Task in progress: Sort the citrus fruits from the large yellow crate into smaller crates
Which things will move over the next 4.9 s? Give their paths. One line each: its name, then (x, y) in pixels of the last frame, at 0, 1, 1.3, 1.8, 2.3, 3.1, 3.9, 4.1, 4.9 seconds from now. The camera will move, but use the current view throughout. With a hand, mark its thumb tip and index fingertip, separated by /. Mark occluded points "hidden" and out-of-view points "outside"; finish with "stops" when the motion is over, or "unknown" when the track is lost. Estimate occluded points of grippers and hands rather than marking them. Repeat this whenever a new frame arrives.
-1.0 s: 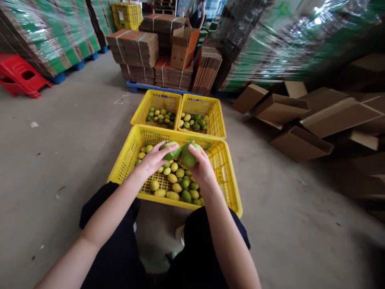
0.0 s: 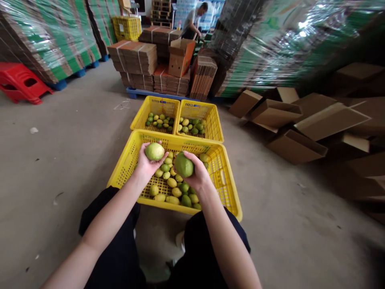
green citrus with pale patch: (155, 152) (154, 150) (152, 150) (164, 160) (165, 153) (165, 153) (167, 157) (165, 156) (160, 149)
left hand: (151, 144)/(157, 140) (147, 146)/(155, 141) (146, 145)/(151, 141) (158, 146)/(165, 146) (161, 146)/(168, 145) (157, 147)/(163, 144) (161, 148)/(170, 148) (159, 147)/(169, 145) (156, 145)/(170, 146)
right hand: (182, 150)/(184, 153) (184, 153)/(182, 154) (189, 153)/(188, 155) (196, 154)/(194, 155) (197, 155)/(194, 155) (194, 154)/(190, 154) (192, 157)/(187, 153) (193, 155)/(187, 153) (190, 152)/(187, 153)

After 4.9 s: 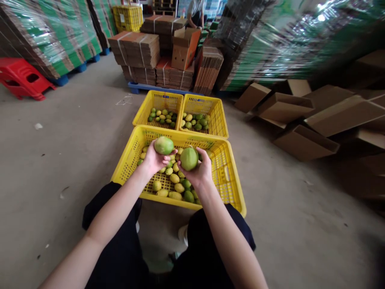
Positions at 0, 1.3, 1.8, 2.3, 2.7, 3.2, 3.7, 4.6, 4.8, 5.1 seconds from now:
large round green citrus: (189, 159) (191, 157) (193, 156) (190, 150) (194, 151) (191, 151) (190, 151) (189, 155) (188, 157) (193, 158)
left hand: (159, 141)/(173, 142) (162, 137)/(170, 138) (158, 131)/(171, 141) (167, 136)/(170, 138) (176, 153)/(171, 136) (178, 154)/(172, 136) (178, 155)/(171, 136) (166, 134)/(167, 140) (160, 132)/(171, 143) (159, 133)/(172, 141)
right hand: (194, 148)/(191, 150) (197, 144)/(191, 147) (194, 145)/(190, 147) (193, 145)/(194, 145) (184, 155)/(199, 143) (182, 156)/(196, 144) (181, 157)/(194, 145) (188, 147)/(191, 148) (188, 144)/(183, 150) (194, 144)/(186, 148)

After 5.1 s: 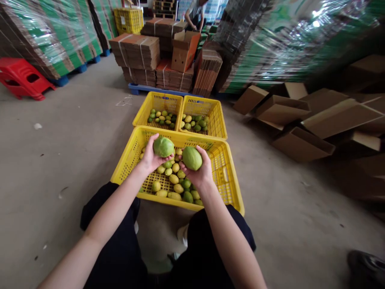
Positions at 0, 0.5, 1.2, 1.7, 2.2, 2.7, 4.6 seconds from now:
green citrus with pale patch: (164, 147) (164, 151) (167, 147) (168, 148) (168, 148) (174, 146) hidden
large round green citrus: (192, 158) (191, 156) (186, 154) (187, 155) (186, 154) (188, 154) (192, 178)
left hand: (159, 134)/(171, 142) (157, 136)/(159, 140) (159, 136)/(162, 130) (161, 136)/(166, 125) (162, 136)/(165, 131) (165, 141)/(169, 136) (158, 184)/(157, 189)
right hand: (194, 145)/(186, 148) (199, 143)/(191, 138) (195, 142)/(191, 136) (195, 143)/(192, 139) (194, 143)/(191, 141) (196, 148)/(193, 148) (194, 169)/(193, 170)

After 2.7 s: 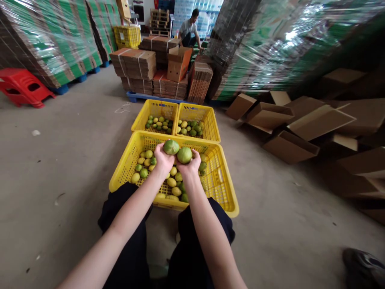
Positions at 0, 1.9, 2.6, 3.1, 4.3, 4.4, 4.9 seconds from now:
large round green citrus: (185, 155) (189, 178) (196, 114) hidden hidden hidden hidden
dark green citrus: (184, 187) (184, 187) (184, 187) (184, 187) (184, 187) (184, 187) (182, 175)
left hand: (163, 143)/(166, 138) (157, 186)/(155, 191) (157, 189)/(155, 186) (154, 187)/(155, 190) (162, 193)/(160, 180) stops
right hand: (191, 149)/(189, 149) (190, 169)/(190, 171) (200, 140)/(195, 137) unknown

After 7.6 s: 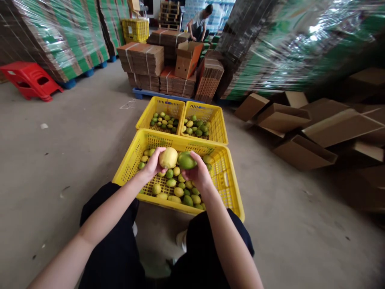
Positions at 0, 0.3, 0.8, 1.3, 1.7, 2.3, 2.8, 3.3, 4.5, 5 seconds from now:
large yellow lemon: (168, 158) (171, 149) (174, 149) (172, 151) (172, 153) (172, 161) (171, 162) (171, 156) stops
dark green citrus: (187, 161) (192, 153) (194, 152) (192, 155) (191, 157) (193, 160) (187, 164) (192, 161) (193, 157) (191, 158)
left hand: (167, 144)/(172, 155) (168, 145)/(174, 145) (175, 154)/(173, 144) (179, 164)/(173, 142) (178, 163)/(175, 143) (176, 155)/(175, 151) (172, 147)/(175, 162) (177, 157)/(173, 147) (172, 160)/(178, 149) (170, 147)/(173, 151)
right hand: (189, 149)/(184, 160) (193, 152)/(189, 151) (187, 158)/(198, 148) (183, 161)/(201, 146) (183, 163)/(192, 148) (191, 154)/(192, 155) (188, 151)/(183, 161) (184, 155)/(190, 157) (190, 161)/(194, 150) (193, 154)/(192, 155)

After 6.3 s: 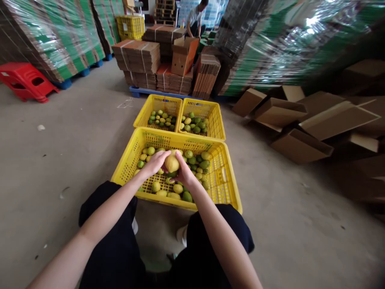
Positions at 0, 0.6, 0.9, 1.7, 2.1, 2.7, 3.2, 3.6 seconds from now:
large yellow lemon: (172, 164) (189, 156) (195, 150) (191, 152) (188, 162) (189, 156) (190, 150) (185, 158)
dark green citrus: (171, 173) (174, 157) (173, 151) (171, 152) (172, 159) (171, 151) (171, 148) (168, 154)
left hand: (170, 150)/(173, 158) (179, 169)/(178, 149) (176, 159)/(175, 142) (170, 156)/(174, 145) (173, 148)/(173, 158) (176, 154)/(168, 145) (175, 158)/(170, 139) (174, 152)/(171, 146)
right hand: (174, 151)/(165, 159) (197, 146)/(183, 148) (184, 152)/(196, 144) (178, 158)/(189, 143) (187, 146)/(179, 155) unknown

